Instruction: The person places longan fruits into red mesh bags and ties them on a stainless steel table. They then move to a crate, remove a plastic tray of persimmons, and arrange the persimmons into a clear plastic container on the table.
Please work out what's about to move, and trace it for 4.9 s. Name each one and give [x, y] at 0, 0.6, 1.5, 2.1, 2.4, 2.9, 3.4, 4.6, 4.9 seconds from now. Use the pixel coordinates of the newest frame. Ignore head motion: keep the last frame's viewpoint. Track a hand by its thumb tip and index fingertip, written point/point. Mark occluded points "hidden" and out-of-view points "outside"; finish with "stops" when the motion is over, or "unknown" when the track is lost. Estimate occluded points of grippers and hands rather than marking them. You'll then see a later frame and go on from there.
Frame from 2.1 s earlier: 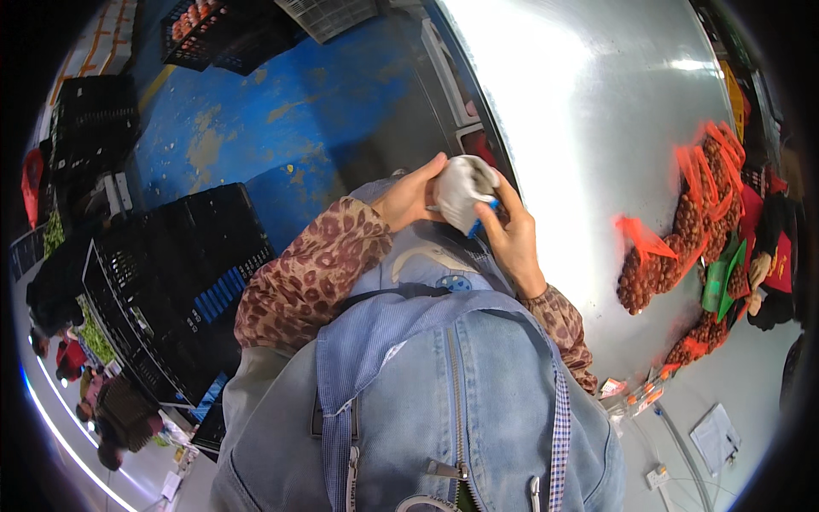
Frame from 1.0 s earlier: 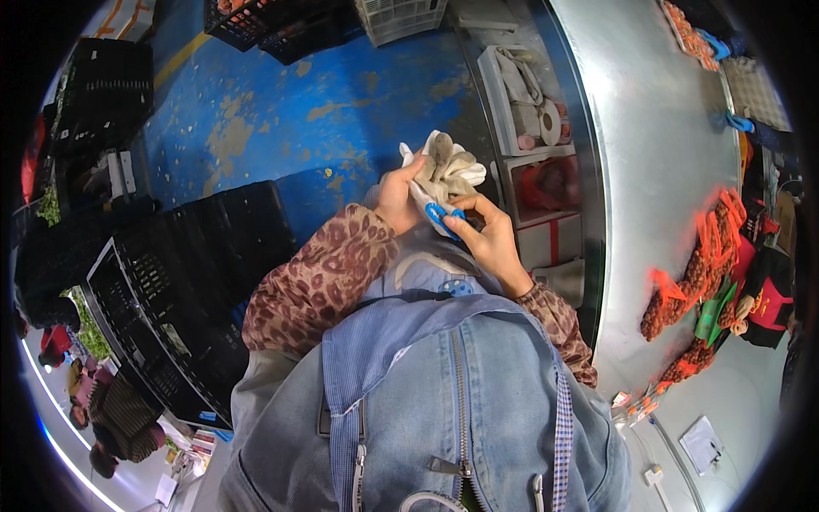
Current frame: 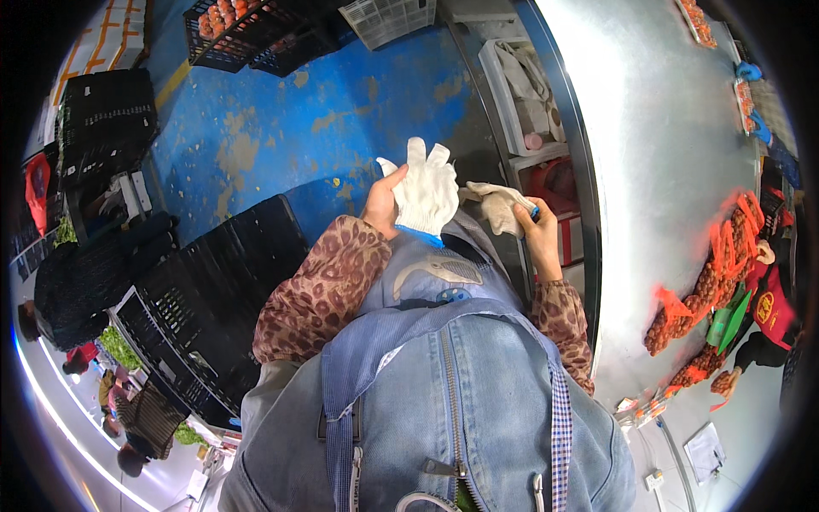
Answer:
white work glove with blue cuff: [424, 192] [401, 171] [423, 174] [543, 190] [422, 190] [392, 198] [514, 187] hidden hidden
soiled white work glove with blue cuff: [499, 205] [478, 188] [440, 181] [543, 190] [422, 190] [392, 198] [514, 187] hidden hidden
left hand: [405, 164]/[433, 163] [384, 153]/[399, 161] [423, 168]/[427, 170] [405, 188]/[410, 191] [427, 187]/[418, 202] [387, 159]/[392, 173] [342, 170]/[347, 176] [282, 135]/[290, 123] [290, 136]/[295, 135]
right hand: [515, 205]/[517, 203] [487, 187]/[487, 190] [431, 184]/[423, 190] [523, 209]/[523, 208] [407, 219]/[411, 206] [405, 218]/[406, 207] [529, 203]/[525, 208] [486, 144]/[485, 152] [457, 104]/[461, 109]

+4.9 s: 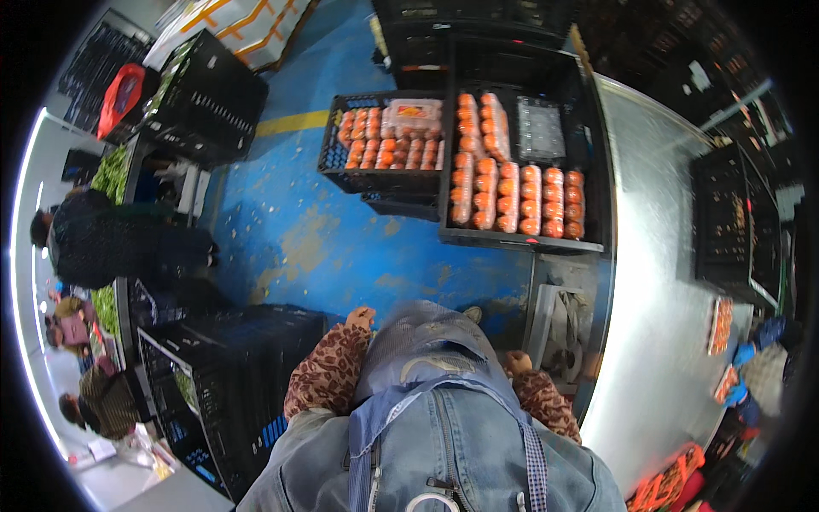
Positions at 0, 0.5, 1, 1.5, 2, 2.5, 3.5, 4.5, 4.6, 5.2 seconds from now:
black crate of packed persimmons: [386, 140] [386, 140] [386, 140] [387, 139] [390, 140] [376, 142] [369, 130] [457, 112] [456, 112] [476, 125]
left hand: [371, 310]/[374, 309] [316, 304]/[316, 302] [303, 216]/[304, 218] [326, 188]/[318, 182] [339, 174]/[330, 168] [326, 168]/[321, 159] [314, 134]/[312, 130] [288, 2]/outside [281, 12]/outside [308, 35]/[316, 27]
right hand: [504, 354]/[504, 355] [423, 281]/[424, 283] [422, 189]/[428, 189] [443, 194]/[446, 205] [442, 203]/[447, 209] [424, 223]/[426, 230] [431, 185]/[439, 190] [563, 168]/[569, 178] [562, 162]/[570, 173] [588, 179]/[595, 189]

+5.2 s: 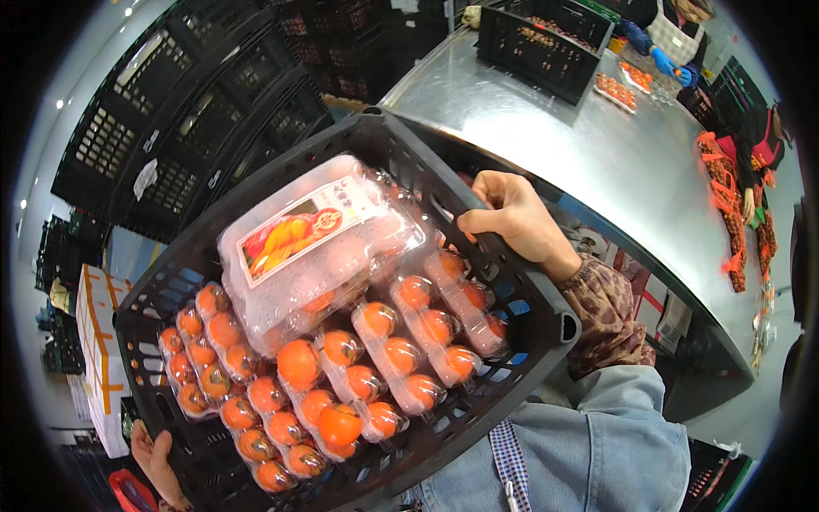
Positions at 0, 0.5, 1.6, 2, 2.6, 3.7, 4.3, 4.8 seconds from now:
black crate of packed persimmons: [335, 326] [513, 145] [541, 125] [541, 122] [484, 81] [466, 100] [475, 97] [481, 82]
left hand: [163, 434]/[156, 419] [344, 82]/[341, 75] [525, 117]/[455, 102] [509, 96]/[455, 88] [391, 43]/[378, 41] [371, 60]/[352, 59] [497, 101]/[459, 93] [494, 108]/[463, 106]
right hand: [465, 223]/[479, 215] [671, 129]/[678, 135] [680, 145]/[681, 138] [678, 136]/[660, 147] [591, 68]/[578, 80] [573, 52]/[583, 56] [512, 17]/[517, 26] [513, 14]/[521, 17]

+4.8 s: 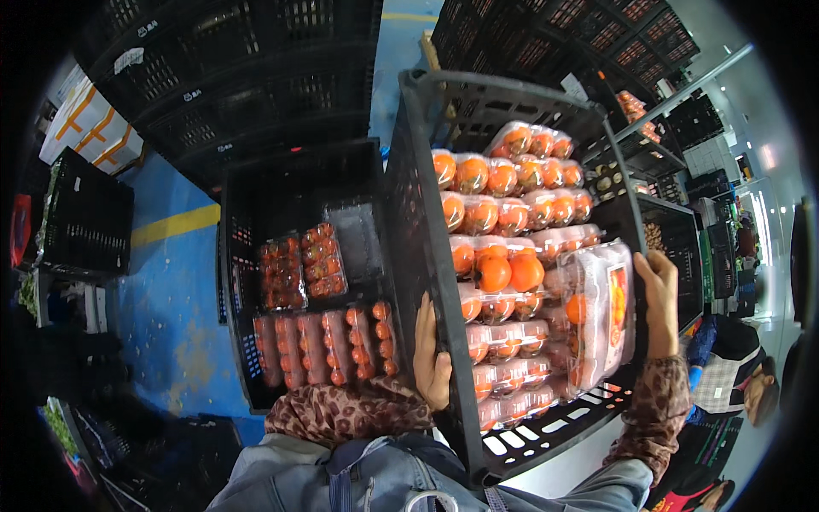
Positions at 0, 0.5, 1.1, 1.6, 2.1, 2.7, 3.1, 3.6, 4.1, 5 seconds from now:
black crate of packed persimmons: [518, 269] [546, 235] [498, 247] [479, 247] stops
clear pack of persimmons: [282, 271] [282, 271] [282, 271] [286, 262] [266, 256] [268, 256] [267, 258] [257, 269] [254, 267] [283, 272]
clear pack of persimmons: [322, 260] [322, 260] [322, 260] [322, 260] [322, 260] [322, 260] [324, 266] [287, 267] [290, 270] [303, 269]
left hand: [444, 357]/[435, 304] [503, 270]/[497, 230] [333, 281]/[328, 268] [318, 282]/[322, 278] [285, 276]/[287, 270] [276, 284]/[277, 274] [276, 279]/[274, 259] [249, 293]/[224, 263] [246, 290]/[238, 265] [268, 282]/[264, 285]
right hand: [637, 256]/[639, 268] [695, 258]/[701, 233] [551, 364]/[556, 344] [598, 361]/[598, 348] [602, 363]/[602, 349] [348, 289]/[364, 269] [329, 286]/[341, 272] [284, 296]/[294, 280] [276, 289]/[296, 260] [291, 293]/[305, 266]

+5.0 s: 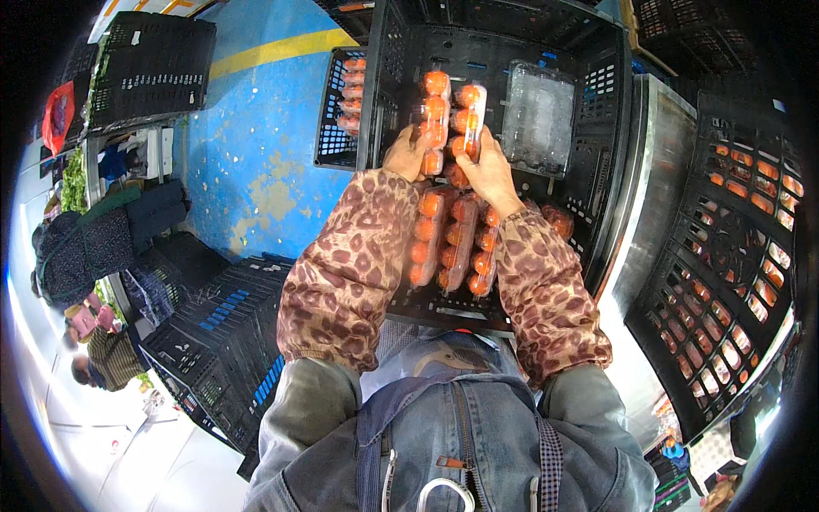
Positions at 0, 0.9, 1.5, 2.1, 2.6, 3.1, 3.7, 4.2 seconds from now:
clear pack of persimmons: [434, 118] [403, 124] hidden hidden hidden hidden hidden hidden
clear pack of persimmons: [467, 123] [443, 136] hidden hidden hidden hidden hidden hidden
empty clear plastic container: [539, 119] [535, 118] [457, 135] [582, 324] [505, 505] stops
right hand: [456, 153]/[481, 123] [532, 146]/[526, 156] [520, 224]/[499, 206] [576, 431]/[574, 416] [513, 500]/[521, 490] [561, 443]/[565, 436] [512, 460]/[515, 454] [490, 475]/[493, 471]

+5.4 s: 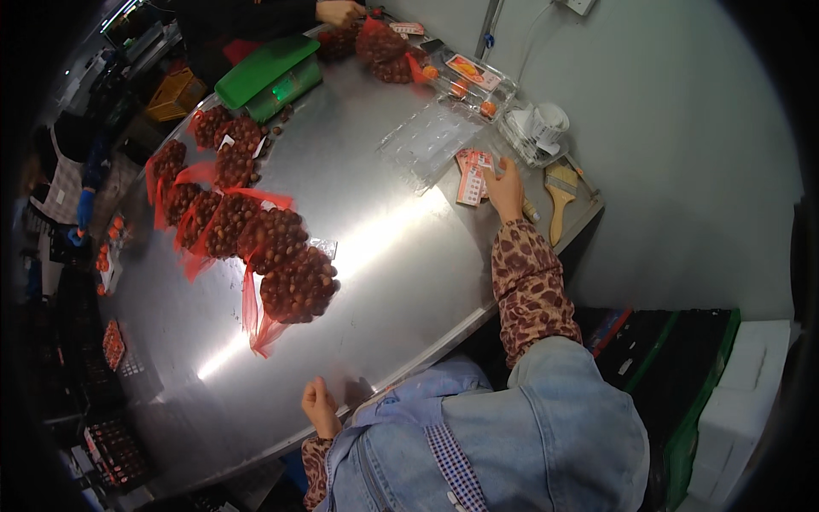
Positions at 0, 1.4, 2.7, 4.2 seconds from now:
stack of red and white labels: [472, 175] [414, 221] outside [214, 484]
left hand: [316, 377]/[322, 397] [332, 369]/[338, 385] [276, 474]/[281, 463] [223, 482]/[224, 478]
right hand: [483, 168]/[502, 159] [444, 239]/[449, 223] [280, 472]/[275, 460] [280, 458]/[281, 448]

